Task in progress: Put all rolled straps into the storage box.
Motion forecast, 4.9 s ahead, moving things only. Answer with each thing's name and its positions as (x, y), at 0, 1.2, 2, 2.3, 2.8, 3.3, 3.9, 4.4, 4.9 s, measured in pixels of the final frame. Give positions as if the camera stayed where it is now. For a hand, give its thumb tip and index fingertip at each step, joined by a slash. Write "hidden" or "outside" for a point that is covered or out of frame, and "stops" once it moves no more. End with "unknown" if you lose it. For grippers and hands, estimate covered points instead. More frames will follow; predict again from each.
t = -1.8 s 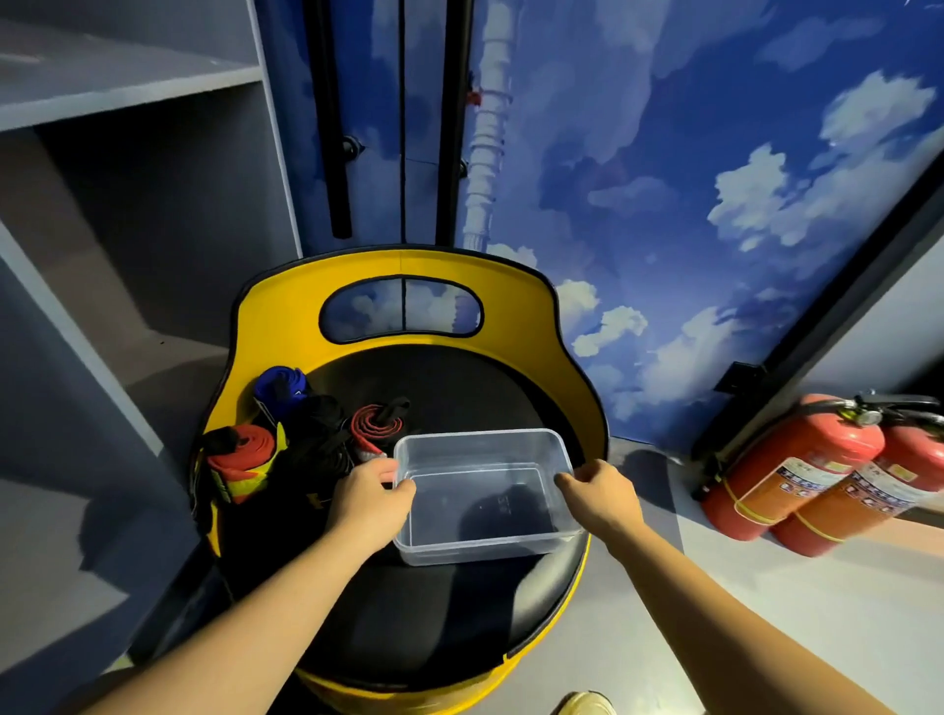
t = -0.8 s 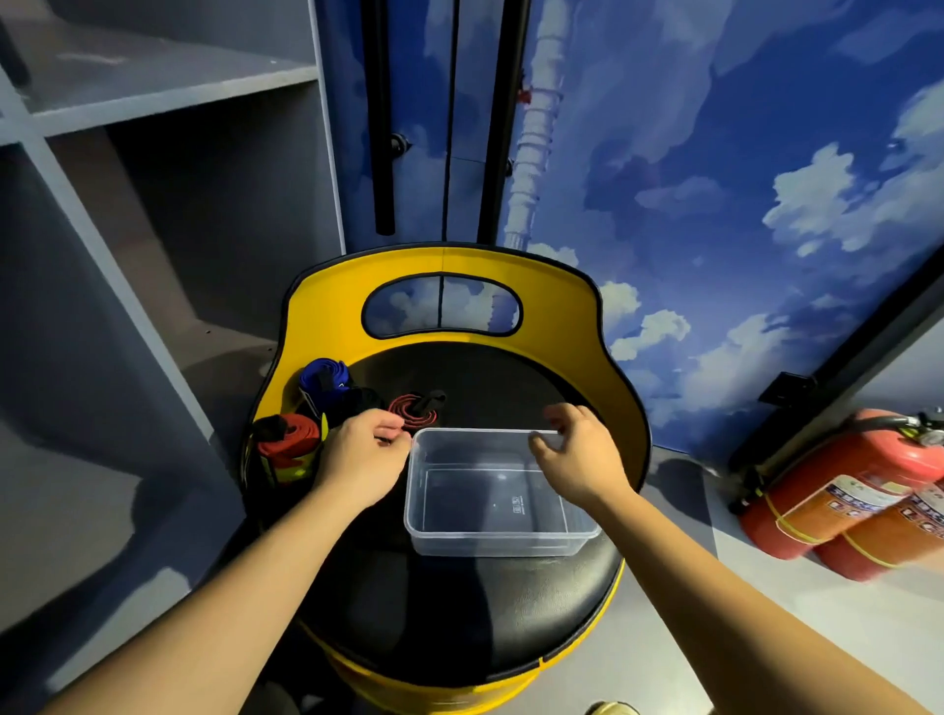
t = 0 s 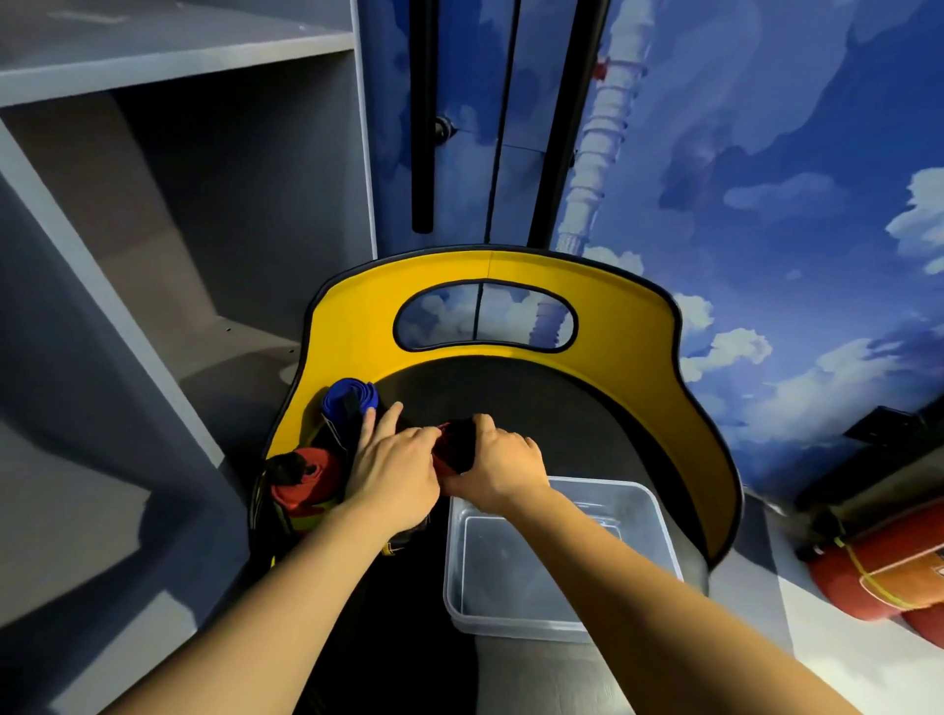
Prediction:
red and black rolled strap: (454, 450) (523, 527) (508, 515) (493, 505) stops
left hand: (428, 449)/(439, 421) (500, 542)/(505, 475) (465, 512)/(463, 450) (480, 519)/(463, 469) (491, 523)/(480, 462) (485, 520)/(475, 465) (373, 472)/(377, 458) (404, 536)/(377, 463) (411, 557)/(398, 464)
right hand: (436, 465)/(475, 430) (508, 554)/(543, 496) (489, 536)/(530, 494) (476, 536)/(516, 486) (494, 543)/(514, 480) (492, 533)/(521, 482) (505, 535)/(520, 487) stops

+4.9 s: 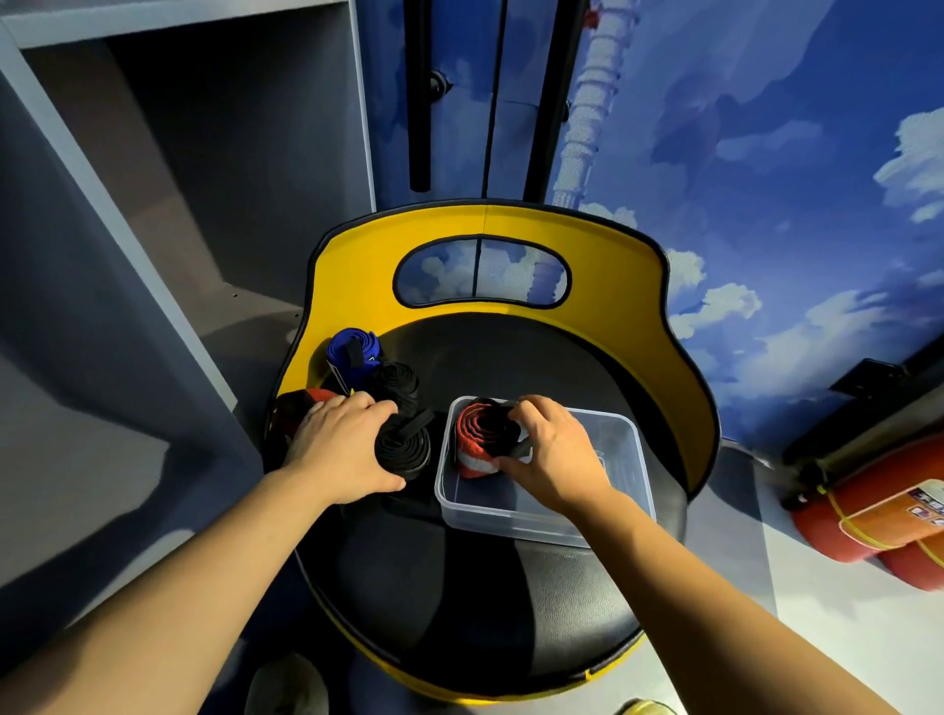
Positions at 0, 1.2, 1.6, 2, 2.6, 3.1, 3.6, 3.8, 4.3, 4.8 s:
red and black rolled strap: (484, 436) (488, 457) (488, 457) (488, 457) (488, 457) (491, 439) (498, 439) (495, 438) stops
black rolled strap with yellow label: (403, 445) (503, 394) (504, 397) (502, 397) (506, 396) (574, 404) (594, 441) (579, 440) (570, 443) (567, 444)
left hand: (411, 481)/(398, 403) (506, 423)/(466, 342) (453, 402)/(458, 359) (464, 424)/(459, 355) (471, 431)/(458, 365) (483, 443)/(476, 402) (506, 462)/(497, 417) (504, 461)/(492, 419) stops
right hand: (495, 462)/(511, 419) (516, 432)/(513, 366) (524, 434)/(513, 376) (486, 444)/(511, 374) (497, 438)/(520, 380) (554, 442)/(582, 385) (577, 482)/(595, 429) (562, 485)/(582, 429) (555, 490)/(573, 436) (553, 489)/(560, 422)

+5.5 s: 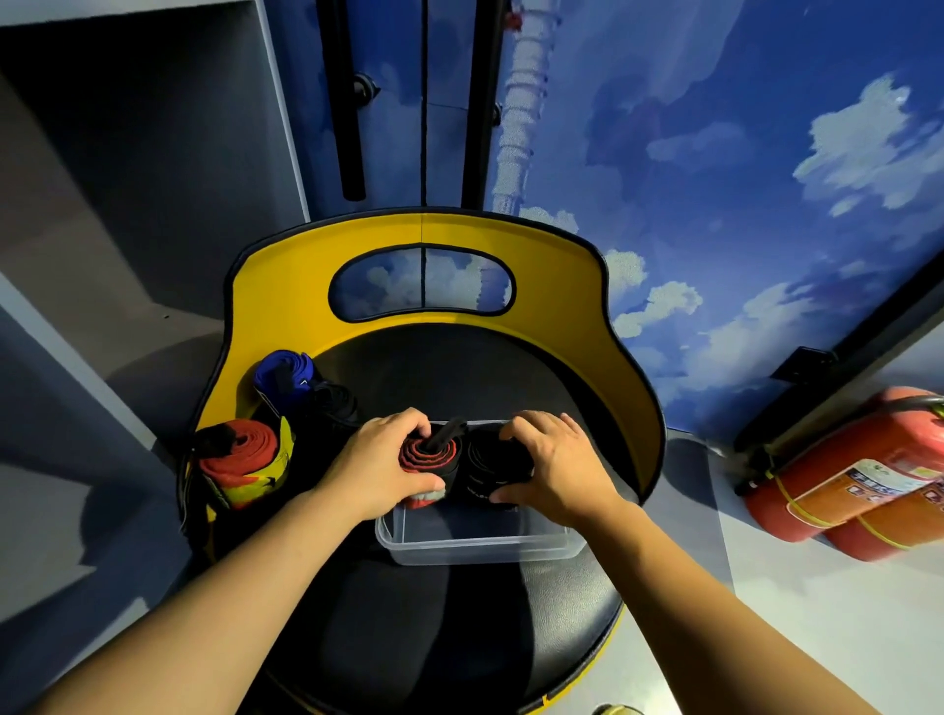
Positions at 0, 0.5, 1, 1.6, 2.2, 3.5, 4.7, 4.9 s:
red and black rolled strap: (431, 463) (437, 473) (432, 485) (412, 514) stops
black rolled strap with yellow label: (497, 461) (500, 465) (498, 468) (493, 469) (494, 469) (493, 469) (515, 466) (516, 468)
red rolled strap with yellow end: (243, 460) (243, 460) (243, 460) (243, 460) (252, 464) (389, 466) (463, 479) (464, 490)
left hand: (443, 488)/(426, 443) (443, 490)/(430, 442) (424, 453)/(416, 419) (316, 469)/(308, 414) (265, 487)/(254, 421) (410, 483)/(389, 409) (461, 487)/(461, 418) (455, 504)/(468, 429)

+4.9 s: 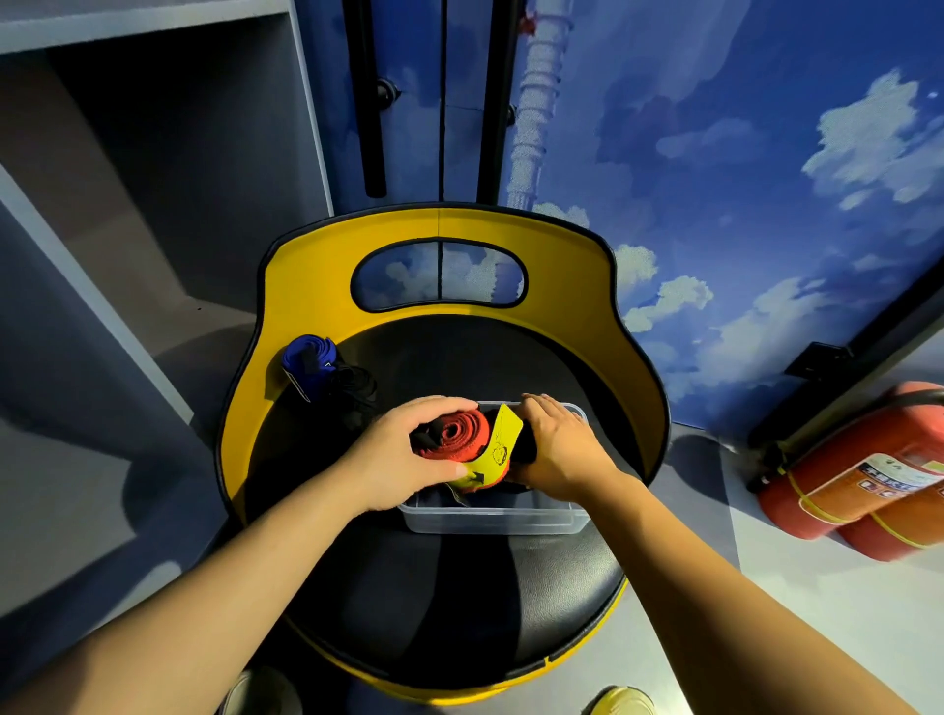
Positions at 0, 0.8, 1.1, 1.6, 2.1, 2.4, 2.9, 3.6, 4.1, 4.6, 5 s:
black rolled strap with yellow label: (524, 445) (527, 443) (524, 442) (523, 442) (519, 445) (518, 444) (511, 444) (501, 450) stops
red rolled strap with yellow end: (470, 447) (475, 449) (471, 455) (463, 456) (466, 470) (460, 471) (453, 470) (460, 478) (459, 477) (462, 480) (465, 483)
left hand: (464, 471)/(478, 403) (471, 485)/(478, 403) (474, 483)/(472, 399) (464, 482)/(471, 402) (449, 492)/(482, 421) (444, 501)/(483, 428) (444, 500)/(463, 421) (438, 495)/(468, 434) (432, 495)/(464, 439) (432, 497)/(474, 432) (468, 497)/(485, 433)
right hand: (496, 473)/(515, 415) (493, 471)/(519, 415) (497, 473)/(514, 419) (500, 471)/(514, 420) (503, 472)/(514, 417) (504, 473)/(515, 417) (501, 472)/(501, 411) (510, 470)/(493, 444) (502, 477)/(502, 468) (499, 497)/(498, 470) (515, 485)/(498, 482)

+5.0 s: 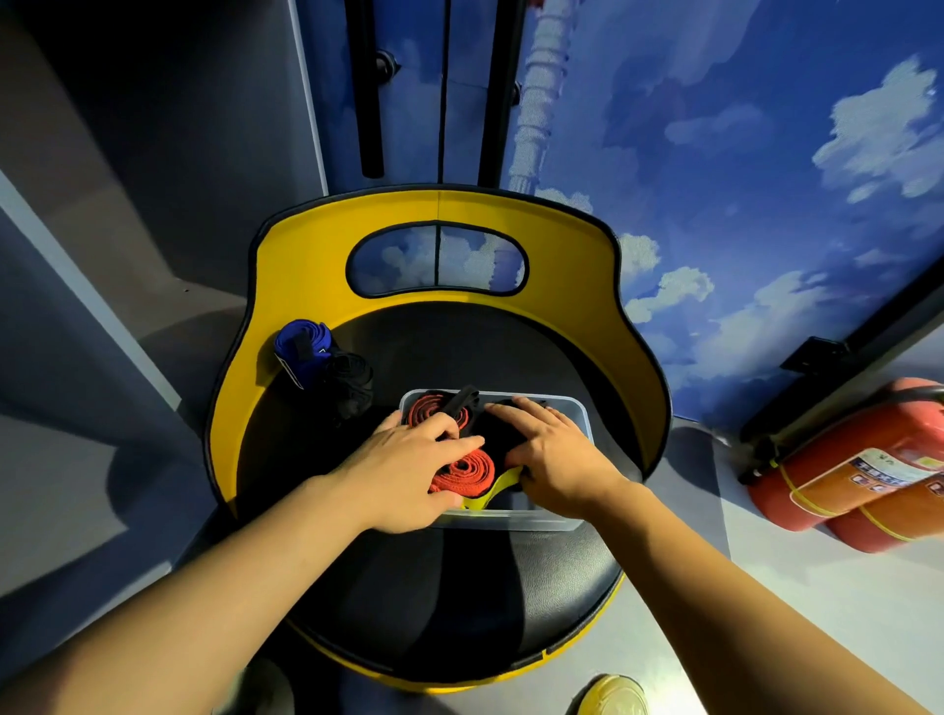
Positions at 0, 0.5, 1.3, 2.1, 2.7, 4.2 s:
plain black rolled strap: (348, 382) (348, 382) (348, 382) (348, 382) (348, 382) (399, 348)
left hand: (468, 489)/(486, 424) (458, 455)/(454, 438) (457, 460)/(450, 452) (459, 457)/(454, 451) (391, 412)/(394, 396) (381, 370)/(376, 336)
right hand: (514, 478)/(497, 474) (481, 449)/(492, 468) (475, 462)/(485, 466) (475, 463)/(482, 466) (491, 395)/(487, 387) (398, 379)/(411, 315)

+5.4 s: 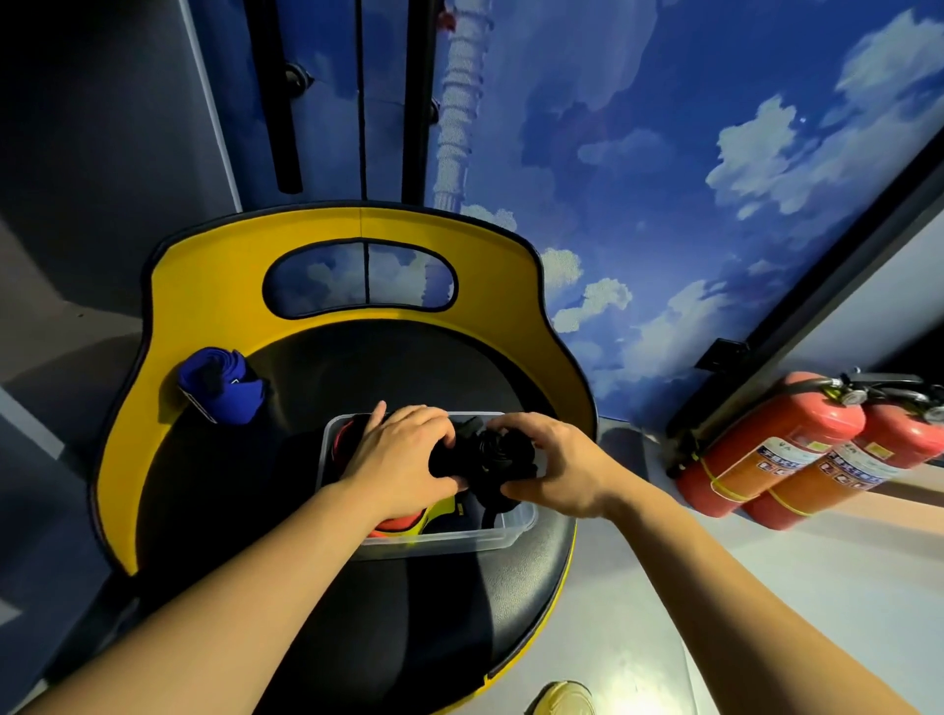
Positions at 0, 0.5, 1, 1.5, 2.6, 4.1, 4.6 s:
black rolled strap with yellow label: (453, 457) (453, 456) (455, 453) (452, 453) (450, 447) hidden (452, 427)
plain black rolled strap: (501, 460) (504, 468) (499, 468) (495, 461) (492, 443) stops
left hand: (466, 477)/(451, 447) (468, 472)/(455, 434) (462, 478)/(464, 417) (464, 475)/(457, 422) (464, 462)/(445, 419) (261, 443)/(248, 408) (227, 408)/(195, 365)
right hand: (508, 488)/(487, 426) (516, 493)/(481, 434) (481, 494)/(476, 444) (499, 484)/(479, 440) (490, 457)/(490, 420) (325, 426)/(330, 384) (231, 407)/(242, 370)

